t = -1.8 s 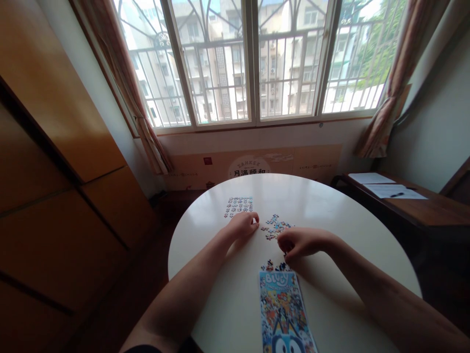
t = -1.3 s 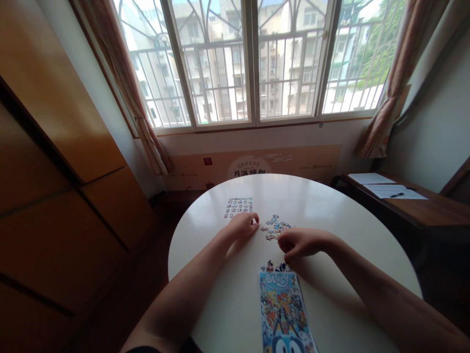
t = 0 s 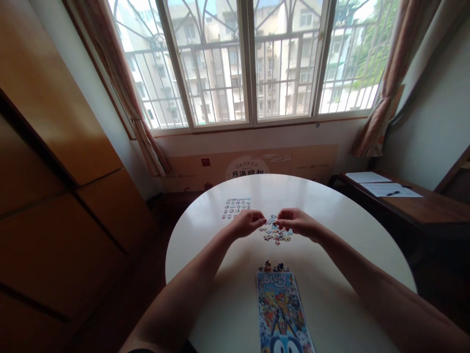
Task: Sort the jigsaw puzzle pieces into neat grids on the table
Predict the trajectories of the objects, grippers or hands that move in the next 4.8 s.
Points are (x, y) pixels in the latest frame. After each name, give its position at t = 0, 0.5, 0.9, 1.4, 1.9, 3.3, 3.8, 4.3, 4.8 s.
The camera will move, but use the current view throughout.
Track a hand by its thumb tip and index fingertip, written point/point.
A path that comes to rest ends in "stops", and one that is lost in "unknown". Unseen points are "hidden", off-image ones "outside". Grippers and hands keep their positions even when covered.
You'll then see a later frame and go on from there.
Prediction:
small jigsaw piece: (276, 223) (275, 224) (274, 224) (242, 211) (242, 218) stops
left hand: (265, 221)/(265, 224) (273, 225)/(271, 230) (273, 228)/(271, 231) (242, 212)/(239, 218) (241, 218)/(239, 223) (234, 206)/(234, 207) (242, 217)/(244, 217) (243, 213)/(242, 215) (252, 219)/(250, 222)
right hand: (275, 223)/(278, 225) (277, 222)/(279, 225) (275, 225)/(277, 227) (285, 213)/(283, 214) (284, 215)/(282, 216) (284, 216)/(282, 217) (283, 216)/(281, 218) (283, 217)/(281, 219) (279, 235)/(276, 237)

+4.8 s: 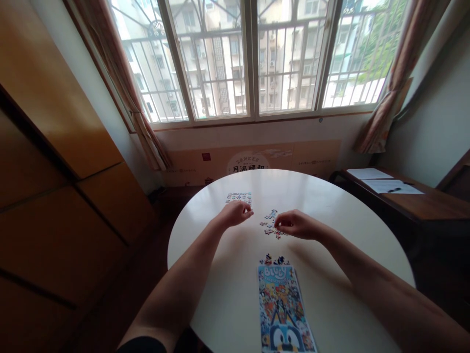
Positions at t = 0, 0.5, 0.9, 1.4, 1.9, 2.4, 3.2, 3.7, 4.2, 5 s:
orange patterned jigsaw piece: (268, 258) (268, 258) (268, 257) (268, 256) (265, 242) stops
dark blue jigsaw piece: (281, 259) (281, 259) (281, 257) (281, 250) (282, 250) (281, 249) (282, 248) (283, 248) (282, 245) (279, 244)
left hand: (253, 213)/(250, 216) (263, 254)/(260, 252) (270, 257)/(258, 251) (270, 260)/(258, 251) (263, 240)/(259, 241) (265, 246)/(270, 242) (262, 245)/(265, 244) stops
right hand: (280, 229)/(276, 231) (284, 256)/(284, 255) (284, 258)/(286, 253) (283, 249)/(284, 249) (287, 246)/(281, 246) (286, 255)/(279, 251) (291, 250)/(281, 252) (291, 252)/(283, 251) (288, 249)/(280, 248) (284, 248)/(279, 249)

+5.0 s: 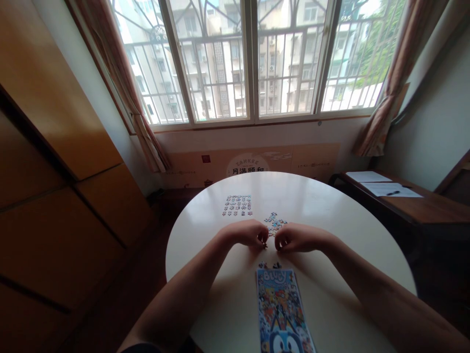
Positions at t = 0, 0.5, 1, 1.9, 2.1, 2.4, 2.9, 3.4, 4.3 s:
dark blue jigsaw piece: (278, 248) (278, 248) (278, 247) (278, 247) (278, 247) (277, 246) (279, 238) hidden hidden
left hand: (261, 248)/(265, 245) (261, 248)/(265, 246) (264, 249)/(265, 246) (262, 249)/(265, 248) (262, 249)/(265, 247) (263, 249)/(265, 247) (263, 245)/(266, 242) (260, 255)/(255, 249) (265, 266)/(251, 256)
right hand: (284, 252)/(279, 253) (284, 251)/(278, 253) (283, 251)/(278, 252) (283, 251)/(277, 252) (285, 252)/(277, 252) (286, 249)/(275, 245) (284, 241)/(283, 236) (284, 253)/(281, 251) (283, 262)/(277, 263)

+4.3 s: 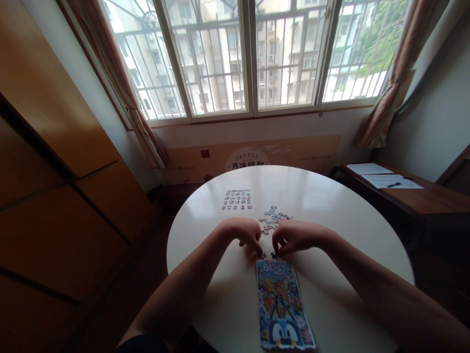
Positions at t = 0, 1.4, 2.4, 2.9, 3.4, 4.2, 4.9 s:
blue and pink jigsaw piece: (262, 256) (261, 245) stops
left hand: (264, 258)/(250, 249) (256, 240)/(244, 242) (232, 199)/(230, 190) (241, 204)/(235, 193) (227, 199)/(228, 193) (232, 202)/(234, 199) (242, 208)/(243, 206)
right hand: (282, 254)/(276, 256) (277, 240)/(283, 240) (292, 204)/(289, 200) (290, 206)/(288, 201) (291, 205)/(287, 202) stops

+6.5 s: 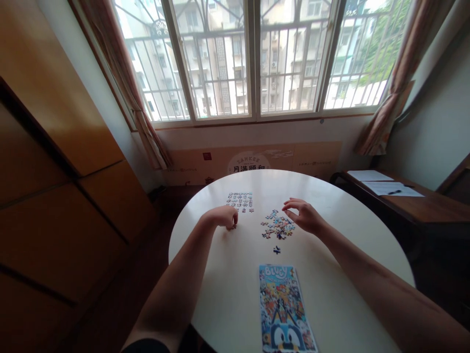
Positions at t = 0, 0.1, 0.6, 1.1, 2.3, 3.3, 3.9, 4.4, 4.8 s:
blue and pink jigsaw piece: (234, 227) (227, 224) (226, 223) (226, 222) (224, 219) (224, 216) stops
left hand: (228, 229)/(235, 228) (221, 225)/(229, 224) (222, 225)/(222, 224) (221, 225)/(222, 223) (220, 222)/(221, 221) (222, 218)/(222, 217) (226, 210)/(221, 213) (270, 222)/(262, 226) (273, 220)/(264, 227)

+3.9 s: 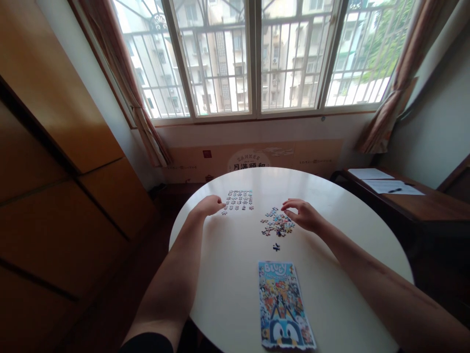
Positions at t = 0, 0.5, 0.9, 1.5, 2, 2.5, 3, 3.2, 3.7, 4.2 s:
light blue jigsaw piece: hidden (274, 209) (275, 207) (279, 197) (269, 191) stops
left hand: (226, 207)/(221, 210) (270, 219)/(261, 224) (273, 217)/(264, 224) (275, 212)/(265, 221) stops
right hand: (285, 212)/(281, 213) (283, 211)/(277, 210) (281, 207)/(277, 208) (282, 196)/(280, 202) (271, 190)/(269, 191) stops

